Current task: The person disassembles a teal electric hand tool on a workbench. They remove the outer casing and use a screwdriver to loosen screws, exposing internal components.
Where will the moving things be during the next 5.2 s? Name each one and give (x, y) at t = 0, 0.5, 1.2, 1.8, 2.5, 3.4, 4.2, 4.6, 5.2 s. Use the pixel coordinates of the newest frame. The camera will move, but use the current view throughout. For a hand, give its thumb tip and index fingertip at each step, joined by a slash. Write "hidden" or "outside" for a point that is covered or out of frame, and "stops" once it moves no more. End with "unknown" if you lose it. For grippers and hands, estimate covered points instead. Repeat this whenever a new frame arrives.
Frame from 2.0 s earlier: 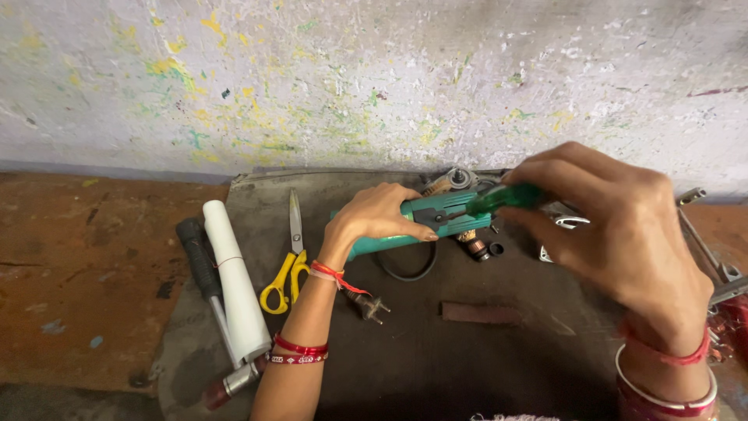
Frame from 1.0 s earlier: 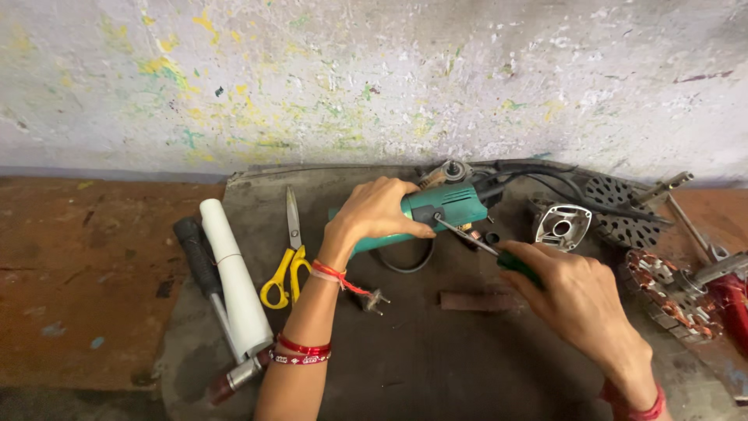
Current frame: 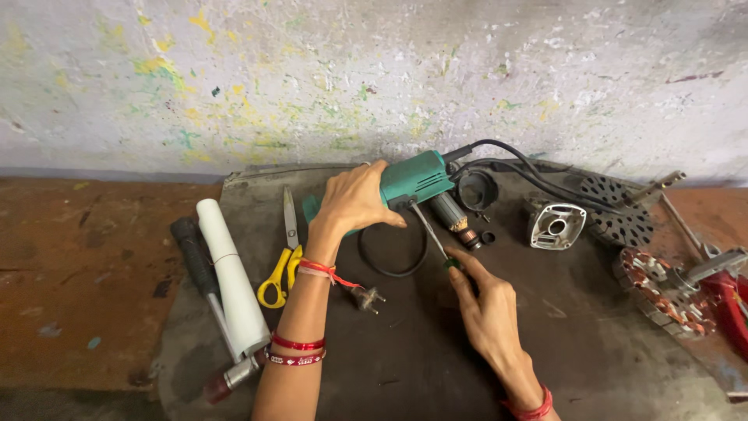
left hand: (402, 223)/(383, 166) (402, 217)/(386, 171) (403, 224)/(388, 166) (396, 218)/(390, 173) (399, 219)/(393, 173) (397, 223)/(394, 170) (404, 221)/(396, 175) (400, 226)/(390, 170) (392, 225)/(387, 180)
right hand: (455, 271)/(452, 247) (452, 274)/(452, 250) (450, 274)/(450, 248) (452, 277)/(452, 253) (453, 280)/(451, 252) (461, 271)/(447, 258) (447, 285)/(453, 265) stops

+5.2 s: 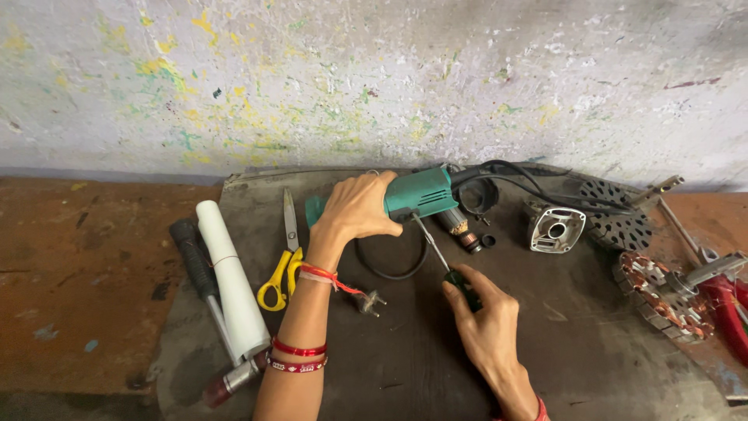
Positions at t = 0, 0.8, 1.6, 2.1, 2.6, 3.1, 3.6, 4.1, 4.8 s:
right hand: (447, 286)/(457, 265) (448, 290)/(456, 268) (441, 271)/(452, 252) (451, 291)/(461, 267) (449, 291)/(459, 270) (445, 291)/(449, 269) (441, 294)/(439, 270) (442, 291)/(453, 268) (437, 292)/(446, 268)

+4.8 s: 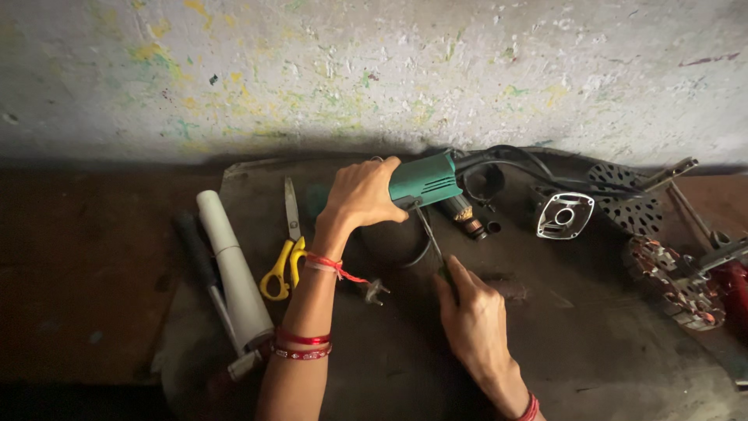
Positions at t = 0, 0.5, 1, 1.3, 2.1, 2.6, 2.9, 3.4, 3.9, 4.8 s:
right hand: (440, 279)/(449, 254) (443, 281)/(446, 265) (441, 282)/(446, 260) (434, 275)/(446, 254) (439, 277)/(442, 256) (449, 266)/(438, 255) (464, 259)/(449, 255) (440, 270)/(448, 243) (440, 272)/(441, 240) (439, 272)/(440, 241)

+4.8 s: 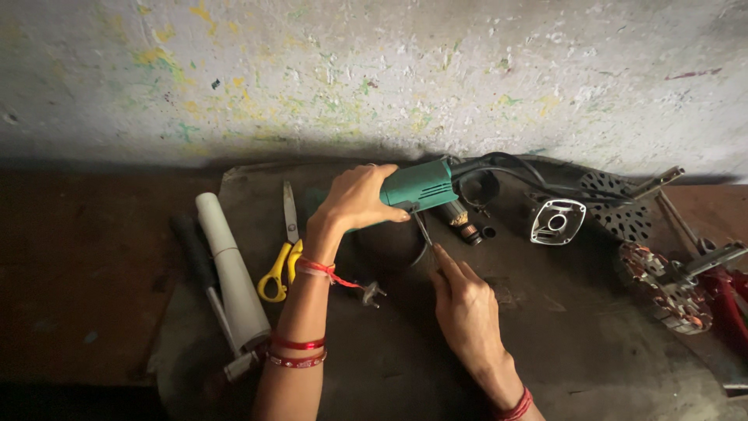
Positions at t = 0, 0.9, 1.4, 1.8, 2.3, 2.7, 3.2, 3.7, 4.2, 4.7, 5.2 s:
green-handled screwdriver: (438, 260) (435, 260) (431, 262) (439, 270) (458, 257) (437, 262) (440, 265) (431, 267) (430, 266) (428, 265) (440, 263)
left hand: (403, 219)/(392, 166) (400, 227)/(392, 175) (400, 222)/(393, 173) (401, 221)/(395, 168) (390, 222)/(386, 170) (387, 220)/(386, 170) (407, 210)/(385, 169) (402, 208)/(390, 175) (388, 223)/(387, 173) (389, 222)/(388, 170) (394, 220)/(388, 172)
right hand: (436, 273)/(437, 243) (436, 270)/(434, 242) (430, 270)/(434, 245) (451, 267)/(429, 255) (458, 271)/(457, 238) (437, 273)/(437, 246) (439, 278)/(439, 248) (433, 284)/(434, 258) (430, 281)/(428, 249) (426, 278)/(425, 248) (441, 276)/(442, 248)

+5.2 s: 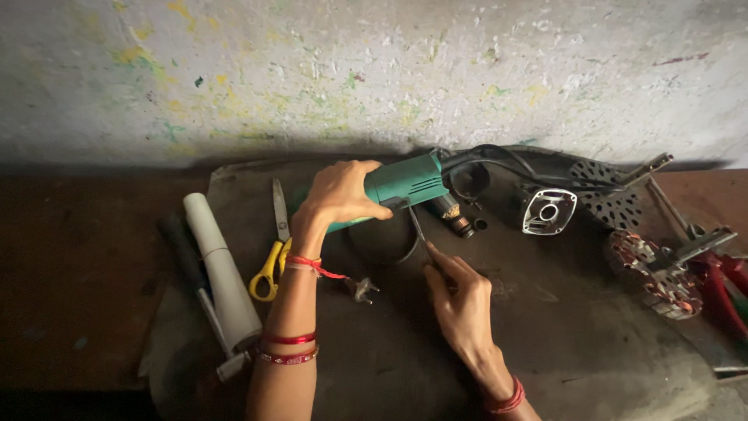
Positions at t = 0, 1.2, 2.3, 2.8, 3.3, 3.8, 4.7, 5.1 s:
teal angle grinder body: (376, 189) (375, 191) (375, 190) (376, 190) (378, 186) (379, 199) (388, 210) (385, 199)
green-handled screwdriver: (430, 258) (427, 258) (423, 259) (425, 262) (440, 268) (434, 278) (437, 279) (447, 273)
left hand: (384, 216)/(376, 168) (385, 219)/(377, 167) (381, 218)/(378, 166) (381, 222)/(376, 165) (383, 216)/(375, 164) (386, 225)/(383, 166) (387, 237)/(393, 176) (393, 227)/(391, 175)
right hand: (430, 271)/(431, 244) (426, 272)/(428, 247) (423, 268)/(420, 245) (434, 267)/(422, 250) (438, 281)/(441, 260) (433, 287)/(436, 261) (433, 287)/(444, 270) (444, 280)/(454, 269)

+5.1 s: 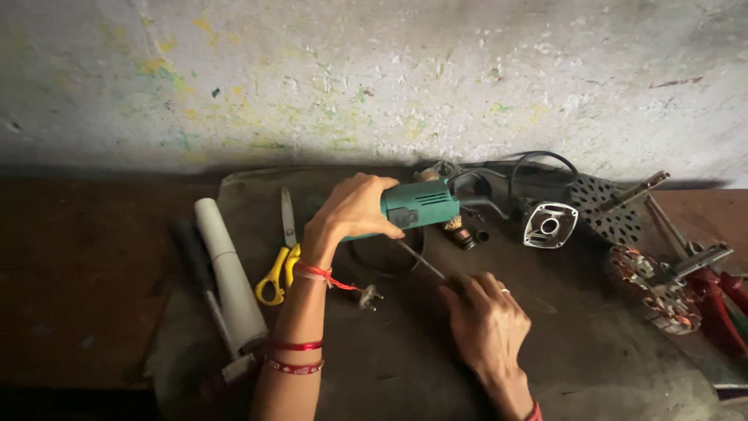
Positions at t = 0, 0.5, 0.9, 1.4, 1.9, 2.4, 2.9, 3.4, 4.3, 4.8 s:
green-handled screwdriver: (448, 282) (478, 264) (444, 268) (451, 273) (446, 276) (446, 278) (444, 276) (445, 278) (441, 278) (431, 274)
right hand: (444, 288)/(455, 278) (470, 280)/(482, 253) (442, 285)/(452, 263) (453, 289)/(456, 266) (447, 290)/(452, 268) (449, 290)/(452, 271) (448, 291)/(448, 271) (446, 292)/(446, 271) (442, 292)/(441, 269) (430, 291)/(432, 267)

